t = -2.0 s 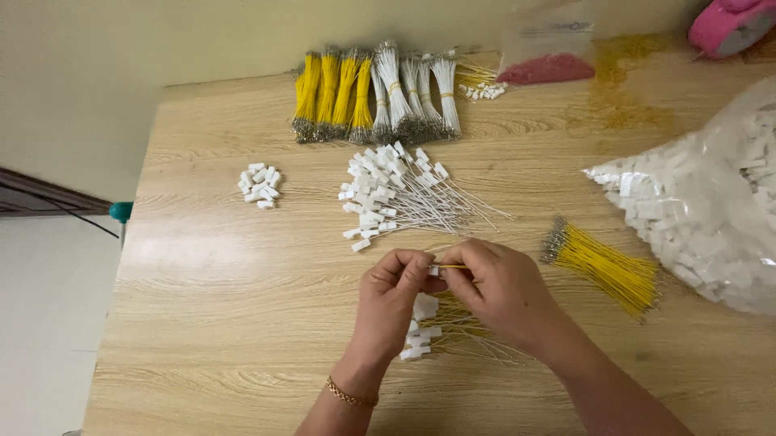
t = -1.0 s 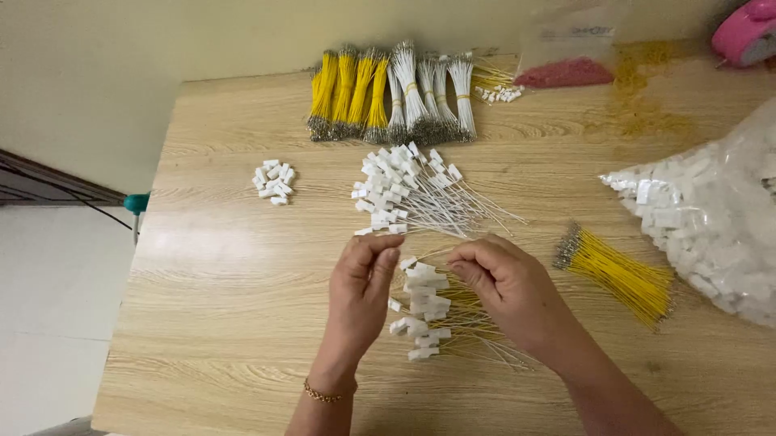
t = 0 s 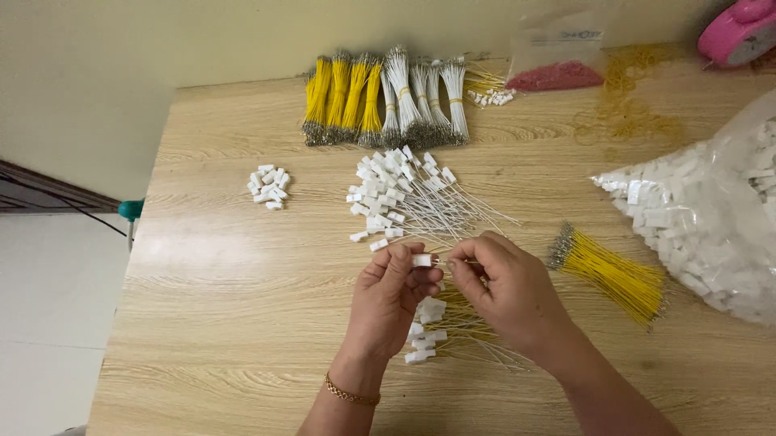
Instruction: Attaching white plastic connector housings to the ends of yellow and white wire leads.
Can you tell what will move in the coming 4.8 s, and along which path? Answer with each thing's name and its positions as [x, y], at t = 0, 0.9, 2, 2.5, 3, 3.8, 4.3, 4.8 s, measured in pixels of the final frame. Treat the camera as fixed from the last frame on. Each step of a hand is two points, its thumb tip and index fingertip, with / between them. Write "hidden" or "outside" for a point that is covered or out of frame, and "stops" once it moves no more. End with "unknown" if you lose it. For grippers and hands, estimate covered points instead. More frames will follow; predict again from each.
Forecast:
white connector with white lead: [422, 260] [428, 265] [404, 266] [404, 266] [404, 266] hidden hidden hidden
white connector with white lead: [378, 245] [378, 245] hidden [390, 239] [379, 231] [428, 249] [427, 254] [431, 258]
yellow wire lead: hidden hidden hidden hidden [629, 223] [474, 249] [471, 253] [472, 257]
left hand: [399, 250]/[421, 249] [408, 254]/[425, 255] [389, 238]/[391, 221] [396, 243]/[386, 237] [389, 235]/[384, 226] [419, 252]/[426, 241] [419, 257]/[426, 245] [424, 262]/[430, 252]
right hand: [452, 270]/[458, 265] [452, 268]/[455, 261] [534, 251]/[537, 244] [594, 249]/[604, 248] [628, 224]/[624, 219] [461, 255]/[466, 246] [460, 257]/[466, 249] [461, 263]/[466, 256]

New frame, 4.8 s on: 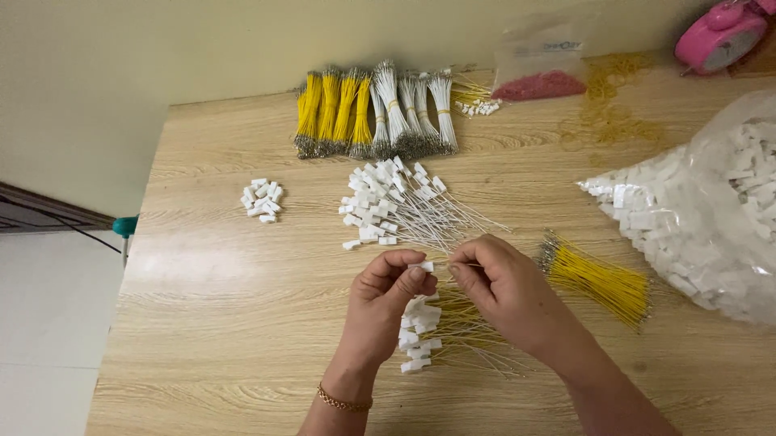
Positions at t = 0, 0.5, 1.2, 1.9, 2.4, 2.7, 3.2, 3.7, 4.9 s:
white connector with white lead: [423, 266] [433, 281] [401, 273] [401, 273] hidden hidden hidden hidden hidden
white connector with white lead: [352, 243] [352, 243] [362, 239] [372, 235] [399, 249] [423, 261] [425, 266] [425, 262] [432, 281]
yellow wire lead: [463, 264] [449, 278] hidden hidden hidden hidden hidden hidden hidden
yellow wire lead: hidden hidden hidden hidden [527, 237] [478, 261] [467, 262] [469, 257] [459, 275]
left hand: [417, 271]/[422, 261] [425, 285]/[431, 276] [380, 246]/[377, 231] [379, 237]/[376, 229] [406, 253]/[402, 239] [432, 265]/[428, 253] [429, 267]/[433, 266] [419, 262]/[427, 255] [427, 282]/[431, 275]
right hand: [453, 271]/[457, 264] [446, 282]/[455, 277] [486, 267]/[483, 269] [594, 244]/[598, 249] [522, 243]/[520, 236] [465, 268]/[465, 262] [455, 270]/[450, 264] [459, 270]/[463, 262] [449, 283]/[456, 278]

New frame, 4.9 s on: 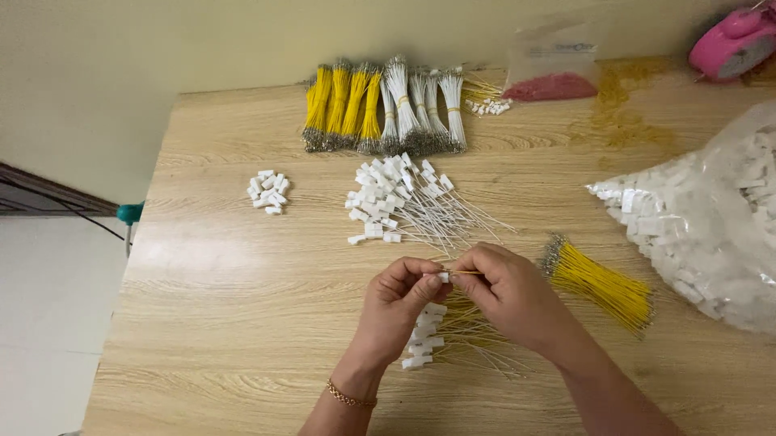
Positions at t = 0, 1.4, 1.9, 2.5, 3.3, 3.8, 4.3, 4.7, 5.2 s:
white connector with white lead: [392, 236] hidden [414, 266] [425, 272] [433, 277] hidden hidden hidden hidden
white connector with white lead: hidden hidden hidden hidden hidden hidden hidden [381, 223] [419, 264]
yellow wire lead: hidden hidden hidden hidden hidden hidden [599, 234] [511, 245] [455, 253]
left hand: [434, 278]/[438, 271] [400, 252]/[401, 241] [405, 264]/[408, 247] [412, 268]/[413, 252] [422, 289]/[420, 274] [375, 235]/[377, 227] [384, 227]/[383, 221] [385, 226]/[386, 217] [414, 269]/[414, 261]
right hand: [456, 280]/[463, 275] [452, 273]/[450, 263] [446, 272]/[450, 260] [448, 279]/[442, 268] [541, 249]/[544, 236] [582, 258]/[591, 256] [586, 241]/[591, 236] [504, 254]/[501, 252] [444, 263]/[447, 251]

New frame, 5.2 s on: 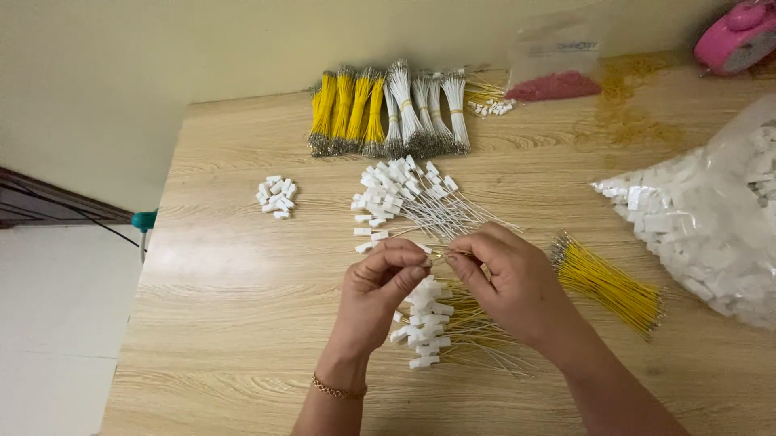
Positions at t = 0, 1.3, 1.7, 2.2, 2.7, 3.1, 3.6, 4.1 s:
white connector with white lead: [426, 265] [429, 262] [431, 262] [434, 273] [432, 287] hidden hidden hidden
yellow wire lead: [461, 253] [465, 259] [464, 260] [449, 269] hidden hidden hidden hidden
left hand: [420, 270]/[421, 262] [428, 267]/[425, 256] [429, 267]/[427, 254] [429, 275]/[432, 266] [425, 307]/[428, 298] [444, 327]/[410, 259] [475, 365]/[460, 258] [460, 342]/[458, 282]
right hand: [450, 263]/[453, 252] [451, 267]/[455, 266] [455, 269]/[458, 262] [442, 278]/[448, 269] [435, 253]/[441, 253] [440, 267]/[447, 264] [510, 248]/[510, 236] [476, 253]/[481, 248]

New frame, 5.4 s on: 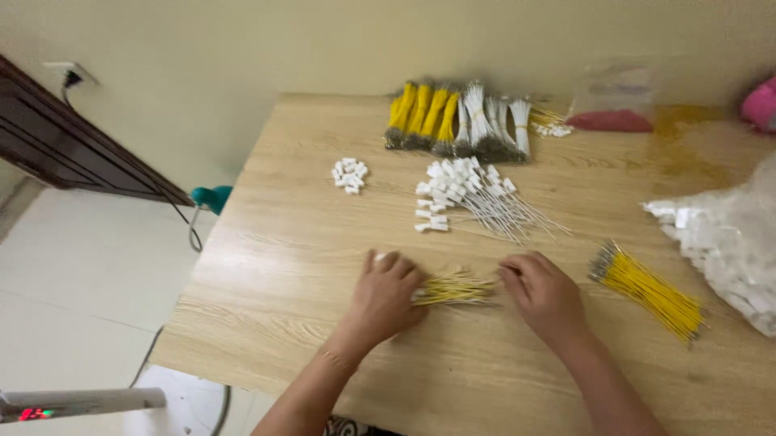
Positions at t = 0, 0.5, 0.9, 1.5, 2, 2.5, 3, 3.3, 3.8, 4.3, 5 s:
bunch of yellow and white leads with connectors: [427, 289] [286, 258] [268, 275] stops
white connector with white lead: hidden [436, 226] [430, 219] [452, 249] [453, 257] [458, 257] [461, 258] [463, 269] [448, 294] stops
white connector with white lead: hidden hidden hidden [415, 224] [415, 224] [415, 224] [415, 224] [415, 224] [418, 222] [420, 233] [425, 250]
yellow wire lead: hidden [514, 251] [494, 236] [472, 247] [475, 261] [478, 260] [474, 259] [478, 271] [506, 292] stops
few yellow wire leads: hidden hidden hidden hidden hidden hidden hidden hidden hidden [642, 224] [662, 207]
left hand: [424, 311]/[422, 273] [302, 263]/[270, 239] [430, 232]/[434, 222] [445, 249]/[452, 245] [435, 243]/[458, 249] [441, 247]/[460, 250] [448, 249]/[464, 250] [455, 257]/[468, 261] [408, 241]/[401, 228] [418, 236]/[408, 232] [422, 254]/[415, 245]
right hand: [499, 274]/[502, 268] [518, 262]/[530, 254] [490, 241]/[491, 230] [479, 251]/[485, 244] [478, 260]/[484, 254] [480, 257]/[486, 255] [477, 261]/[483, 258] [487, 260]/[494, 259] [628, 258]/[635, 262] [660, 236]/[665, 231] [655, 214]/[656, 216]

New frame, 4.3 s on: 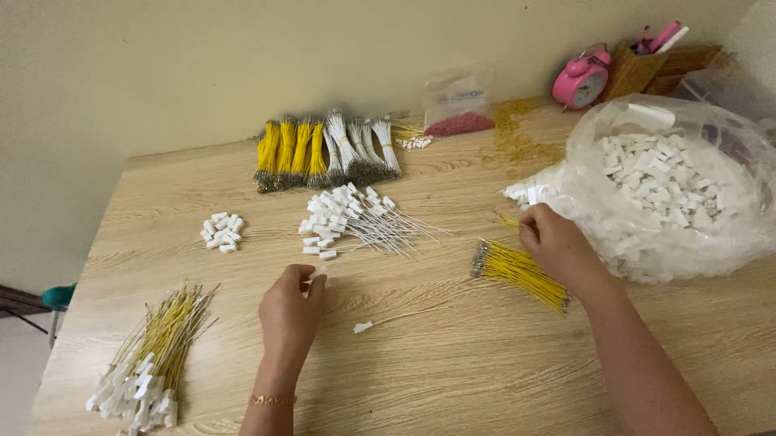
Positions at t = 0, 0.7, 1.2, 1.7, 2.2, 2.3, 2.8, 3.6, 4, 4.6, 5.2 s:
white connector with white lead: [315, 275] [301, 296] [343, 292] [357, 300] [359, 304] [359, 304] [357, 304] stops
few yellow wire leads: [509, 222] [517, 205] [441, 236] [384, 288] [388, 287] [388, 289] [385, 289] [383, 290] [379, 292] [381, 293] [380, 275]
left hand: [319, 277]/[309, 275] [309, 298]/[302, 291] [345, 298]/[345, 285] [349, 297]/[362, 292] [348, 300]/[359, 295] [349, 301]/[360, 295] [347, 301]/[358, 295] [348, 301]/[358, 295] [345, 301]/[356, 298] [348, 302]/[355, 298] [357, 306]/[362, 304]
right hand: [523, 229]/[528, 223] [513, 211]/[516, 212] [450, 238]/[448, 232] [384, 299]/[386, 285] [385, 298]/[389, 288] [384, 302]/[388, 292] [380, 303]/[390, 295] [381, 302]/[388, 295] [379, 305]/[383, 292] [380, 305]/[389, 296] [383, 288]/[395, 290]

